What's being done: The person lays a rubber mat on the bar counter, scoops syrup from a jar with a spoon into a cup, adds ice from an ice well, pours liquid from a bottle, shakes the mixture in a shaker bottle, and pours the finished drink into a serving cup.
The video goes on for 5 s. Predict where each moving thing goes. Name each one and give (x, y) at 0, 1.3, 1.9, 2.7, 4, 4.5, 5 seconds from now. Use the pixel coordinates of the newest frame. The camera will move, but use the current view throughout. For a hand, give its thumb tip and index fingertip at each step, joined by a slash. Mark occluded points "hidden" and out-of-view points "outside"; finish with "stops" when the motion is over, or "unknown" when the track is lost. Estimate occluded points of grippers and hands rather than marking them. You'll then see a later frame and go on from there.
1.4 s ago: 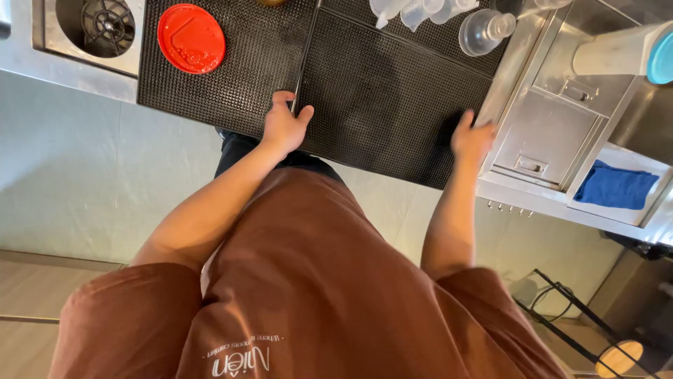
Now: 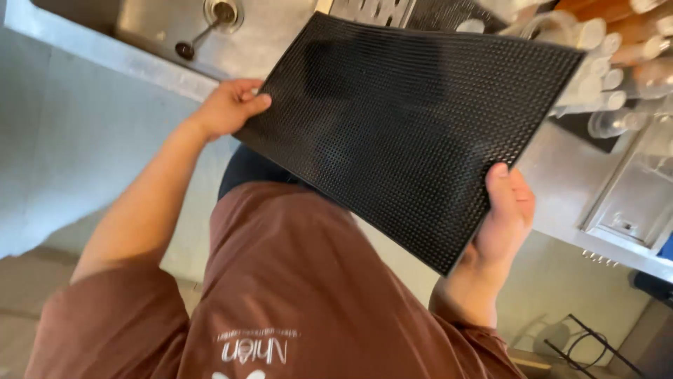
black rubber bar mat: (400, 132) outside (265, 63) (274, 55) outside (320, 65) (404, 142)
left hand: (270, 101)/(279, 94) (240, 33)/(241, 31) outside/(240, 7) (235, 0)/(243, 11) (264, 34)/(257, 47) (229, 44)/(225, 53) (215, 105)/(229, 104)
right hand: (497, 171)/(478, 165) (250, 32)/(242, 31) (325, 117)/(319, 109) (338, 89)/(327, 82) (328, 32)/(314, 38) (358, 57)/(340, 60) (480, 170)/(470, 164)

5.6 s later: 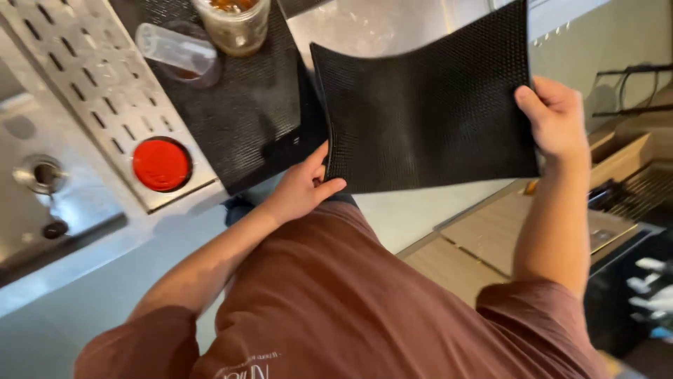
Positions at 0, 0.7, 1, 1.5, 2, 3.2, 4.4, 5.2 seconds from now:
black rubber bar mat: (426, 118) (410, 70) (395, 80) stops
clear syrup jar: (236, 21) (236, 21) (236, 21) outside (236, 129) (139, 191) (264, 157) (292, 122)
long metal measuring spoon: hidden (228, 16) (228, 16) outside hidden (75, 256) (298, 178) (319, 149)
left hand: (338, 185)/(326, 137) (363, 157)/(338, 127) (333, 153)/(318, 142) (267, 162)/(260, 155) (150, 182)/(195, 115) (17, 204)/(114, 147) (183, 137)/(253, 130) (232, 97)/(284, 107)
right hand: (518, 91)/(512, 85) (471, 43)/(479, 49) (363, 66)/outside (225, 52)/outside (320, 223)/(312, 94) (158, 251)/(131, 242) (360, 164)/(352, 157) (379, 160)/(374, 154)

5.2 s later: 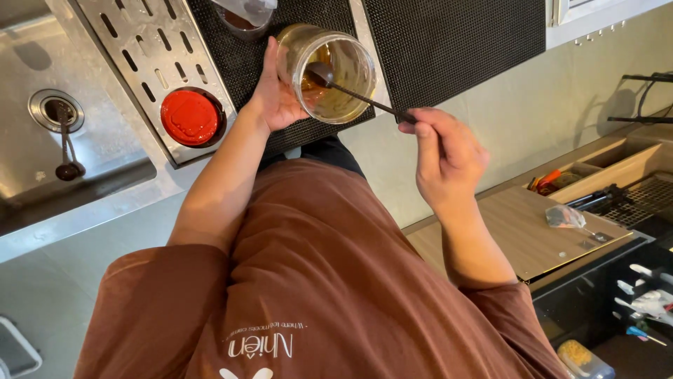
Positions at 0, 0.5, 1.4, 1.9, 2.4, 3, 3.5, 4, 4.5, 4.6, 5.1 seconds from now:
clear syrup jar: (326, 74) (341, 83) (336, 33) (329, 45) stops
long metal measuring spoon: (363, 98) (385, 83) (415, 62) (413, 61) (406, 66) (335, 19) (275, 26) (276, 52) (296, 122) (293, 129) (299, 129)
small clear measuring cup: (247, 8) (247, 8) (247, 8) (247, 8) outside (179, 37) (143, 21) (152, 27) stops
clear plastic cup with dark drink: (245, 19) (245, 19) (245, 19) (245, 19) (245, 19) (245, 19) (245, 19) outside (237, 111) (234, 115) (238, 122)
left hand: (267, 38)/(317, 59) (283, 30)/(332, 57) (277, 36)/(335, 72) (235, 51)/(226, 55) outside (213, 59)/(176, 32) (186, 48)/(127, 14) (279, 28)/outside (265, 120)/(236, 74) (263, 125)/(233, 77) (261, 130)/(240, 83)
right hand: (425, 117)/(421, 110) (349, 117)/(347, 104) (473, 88)/(459, 83) (477, 87)/(464, 83) (473, 88)/(459, 84) (417, 55)/(408, 39) (308, 70)/(301, 54) (305, 89)/(307, 79) (327, 145)/(323, 126) (321, 147)/(309, 126) (334, 146)/(319, 130)

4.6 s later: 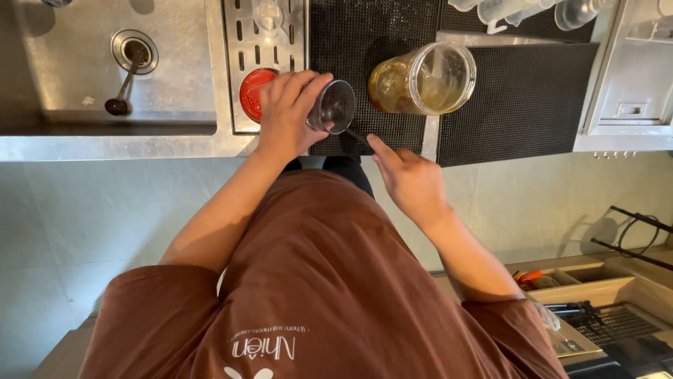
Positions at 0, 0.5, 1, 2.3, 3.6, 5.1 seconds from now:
long metal measuring spoon: (357, 137) (362, 140) (368, 137) (384, 128) (420, 135) (481, 107)
clear plastic cup with dark drink: (330, 106) (331, 113) (334, 107) (348, 103) (379, 110) (370, 111)
left hand: (328, 127)/(328, 77) (325, 131)/(332, 84) (327, 126)/(336, 80) (344, 112)/(347, 74) (365, 130)/(375, 79) (367, 142)/(366, 78)
right hand: (376, 160)/(374, 139) (387, 164)/(381, 145) (395, 160)/(390, 145) (410, 146)/(401, 139) (455, 154)/(436, 158) (514, 134)/(497, 138)

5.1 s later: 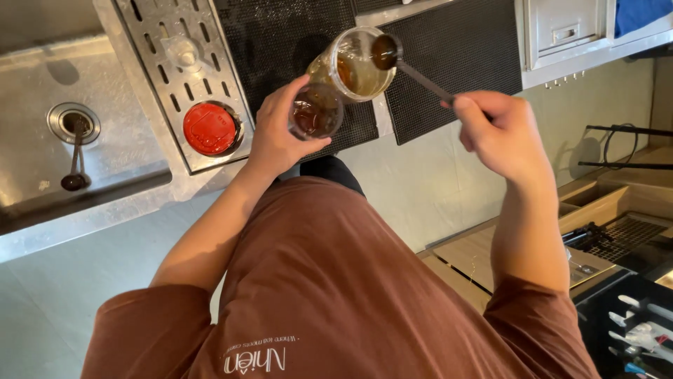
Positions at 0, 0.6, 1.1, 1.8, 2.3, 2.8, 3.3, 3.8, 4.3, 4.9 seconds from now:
black rubber bar mat: (452, 63) (452, 63) (452, 63) (452, 63) (452, 63) (369, 80) (385, 58) (386, 43) (390, 43) (392, 49)
long metal measuring spoon: (421, 79) (362, 60) hidden hidden hidden hidden hidden hidden hidden hidden
clear plastic cup with dark drink: (316, 112) (597, 104) outside outside outside (579, 209) outside (474, 104) (482, 100) (482, 100)
left hand: (327, 141)/(306, 79) (339, 176)/(289, 146) (534, 102)/(504, 51) (527, 79)/(474, 74) (490, 144)/(438, 168) (431, 192)/(384, 223) (374, 154)/(320, 195) (260, 102)/(227, 129) (352, 114)/(351, 132) (340, 117)/(347, 136)
right hand: (461, 97)/(448, 104) (432, 23)/(436, 26) (603, 20)/(602, 22) (594, 18)/(603, 19) (514, 63)/(511, 49) (429, 129)/(412, 107) (436, 83)/(427, 69) (484, 48)/(497, 21) (475, 7)/(481, 20) (481, 10)/(475, 18)

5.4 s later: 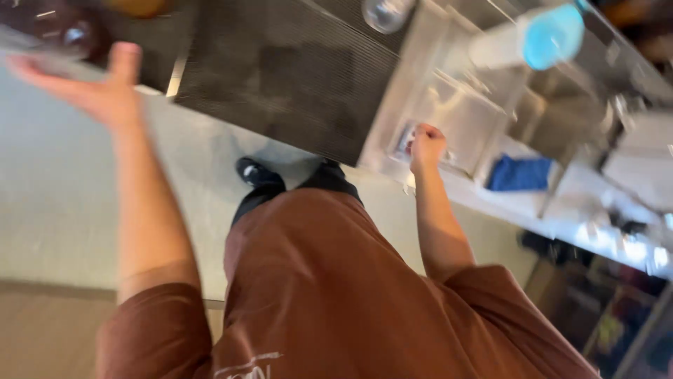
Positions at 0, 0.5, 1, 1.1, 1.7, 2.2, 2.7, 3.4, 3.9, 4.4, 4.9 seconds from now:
clear plastic cup with dark drink: (65, 32) (403, 97) (581, 131) (622, 116) outside (581, 116) (523, 130) (550, 130) (498, 136) (486, 153) (433, 123)
steel sliding ice well lid: (450, 124) (435, 122) (438, 93) stops
metal ice scoop: hidden hidden (414, 118) (416, 117) (415, 130) (444, 134) (494, 135) (424, 134) (465, 133) (480, 142) (423, 136)
right hand: (425, 122)/(424, 126) (424, 141)/(424, 146) (421, 124)/(428, 124) (425, 127)/(432, 126) (421, 123)/(421, 127) (455, 125)/(453, 127) (518, 134)/(516, 133) (433, 137)/(431, 129) (479, 126)/(475, 122) (494, 136)/(490, 134) (419, 116)/(418, 103)

